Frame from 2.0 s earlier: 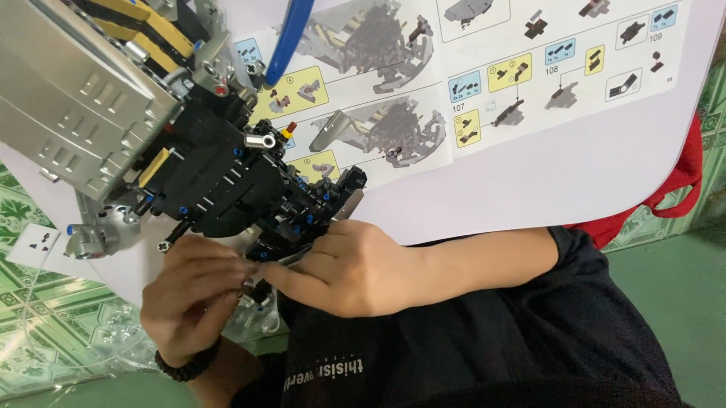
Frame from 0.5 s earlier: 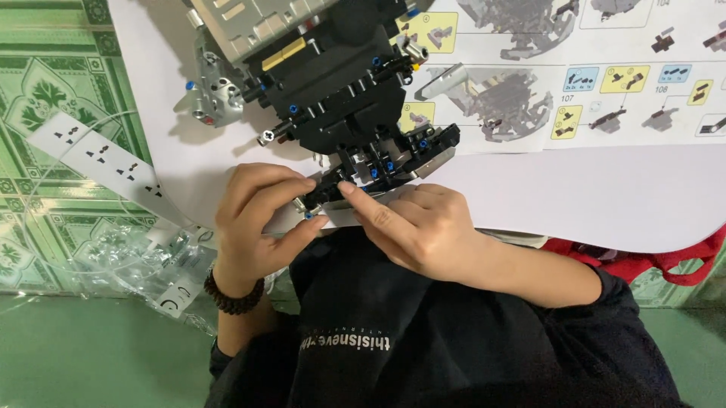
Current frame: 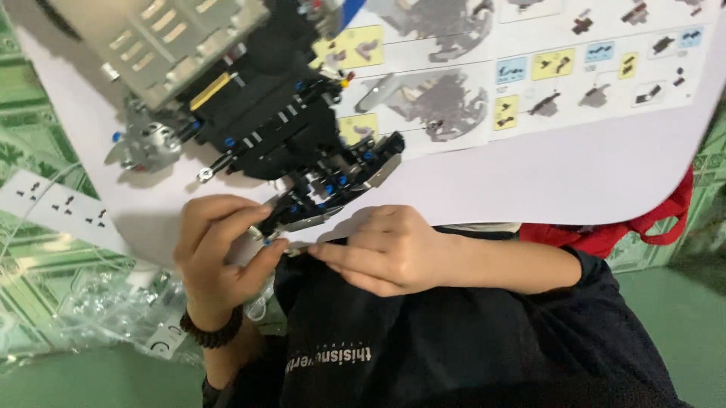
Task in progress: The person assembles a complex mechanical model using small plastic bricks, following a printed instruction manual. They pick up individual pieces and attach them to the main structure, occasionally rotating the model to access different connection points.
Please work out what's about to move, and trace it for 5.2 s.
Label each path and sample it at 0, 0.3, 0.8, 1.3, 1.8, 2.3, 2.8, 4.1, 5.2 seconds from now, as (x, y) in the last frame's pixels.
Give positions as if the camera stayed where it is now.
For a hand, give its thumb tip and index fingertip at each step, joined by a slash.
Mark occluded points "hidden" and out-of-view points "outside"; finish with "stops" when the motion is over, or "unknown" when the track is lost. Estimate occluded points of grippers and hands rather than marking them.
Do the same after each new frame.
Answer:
small black and silver brick subassembly: (267, 229) (266, 227) (269, 227) (264, 226) (254, 234) (362, 273) (418, 232) (439, 251) hidden
small blue connector pin: hidden hidden hidden (354, 234) (359, 237) (396, 235) (420, 220) hidden hidden
left hand: (285, 238)/(270, 207) (286, 235)/(267, 213) (283, 230)/(267, 209) (283, 234)/(268, 207) (282, 245)/(265, 218) (370, 279)/(367, 252) (417, 230)/(417, 209) (443, 237)/(446, 243) (277, 203)/(277, 205)
right hand: (329, 262)/(306, 250) (355, 259)/(326, 272) (359, 248)/(343, 261) (357, 243)/(325, 239) (362, 246)/(329, 232) (401, 239)/(377, 231) (429, 217)/(416, 216) (461, 243)/(436, 241) (377, 238)/(369, 217)

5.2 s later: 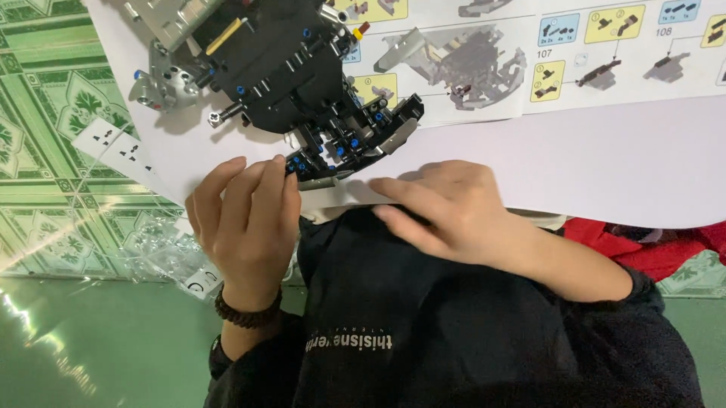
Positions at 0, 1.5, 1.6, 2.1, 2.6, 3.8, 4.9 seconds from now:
large black and silver brick model: (261, 62) (261, 62) (261, 62) (261, 62) (261, 62) (261, 62) (283, 76)
small black and silver brick subassembly: hidden (302, 169) (290, 172) (285, 178) (287, 180) (286, 186) (272, 177)
small black connector pin: hidden hidden hidden (371, 198) (377, 201) (380, 205) (338, 242)
left hand: (285, 163)/(283, 164) (292, 168)/(280, 155) (301, 180)/(272, 147) (297, 185)/(276, 156) (309, 189)/(279, 164) (306, 207)/(272, 176) (300, 189)/(250, 166)
right hand: (380, 209)/(374, 186) (319, 185)/(297, 155) (343, 194)/(310, 171) (402, 204)/(335, 183) (386, 199)/(348, 185) (381, 210)/(358, 212) (343, 244)/(330, 236)

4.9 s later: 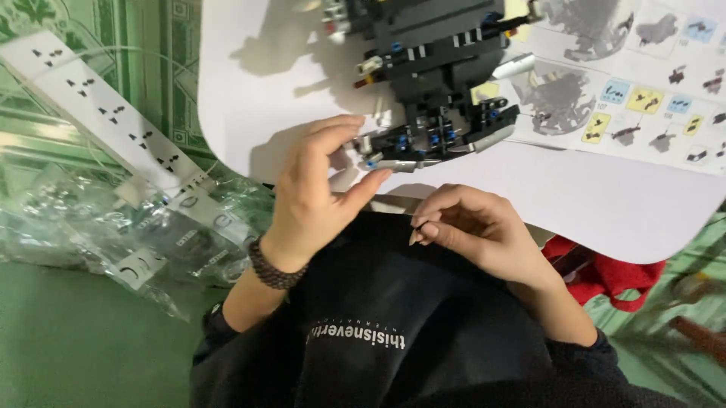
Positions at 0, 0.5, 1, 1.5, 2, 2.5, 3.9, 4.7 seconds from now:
large black and silver brick model: (437, 57) (433, 48) (442, 53) (418, 57) (460, 53) outside (347, 2) (323, 12)
small black and silver brick subassembly: (369, 152) (372, 160) (375, 161) (366, 156) (428, 168) (565, 140) (300, 177) (286, 152)
small black connector pin: (421, 230) hidden hidden hidden hidden hidden hidden (507, 162)
left hand: (389, 172)/(356, 134) (386, 163)/(351, 130) (386, 168)/(360, 132) (377, 178)/(364, 119) (432, 185)/(425, 126) (527, 169)/(579, 77) (272, 170)/(273, 122) (259, 133)/(263, 108)
right hand: (425, 233)/(414, 223) (410, 201)/(409, 164) (414, 185)/(414, 147) (482, 195)/(474, 179) (521, 163)/(527, 120) (636, 152)/(612, 147) (556, 194)/(555, 149) (517, 166)/(513, 160)

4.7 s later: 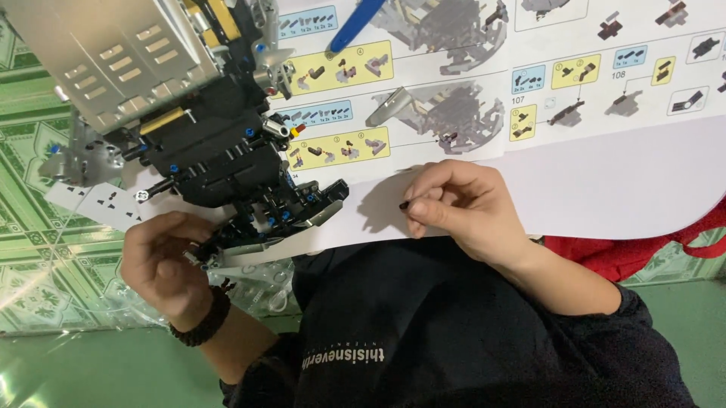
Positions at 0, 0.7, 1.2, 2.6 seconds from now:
large black and silver brick model: (187, 130) (196, 125) (217, 124) (172, 118)
small black and silver brick subassembly: (208, 254) (210, 251) (231, 251) (198, 249)
small black connector pin: (405, 206) (380, 216) (366, 239) (370, 246)
left hand: (164, 260)/(182, 219) (169, 262)/(182, 217) (204, 261)/(210, 221) (161, 238)/(181, 206)
right hand: (414, 209)/(414, 200) (391, 219)/(384, 209) (374, 235)/(364, 234) (376, 244)/(366, 242)

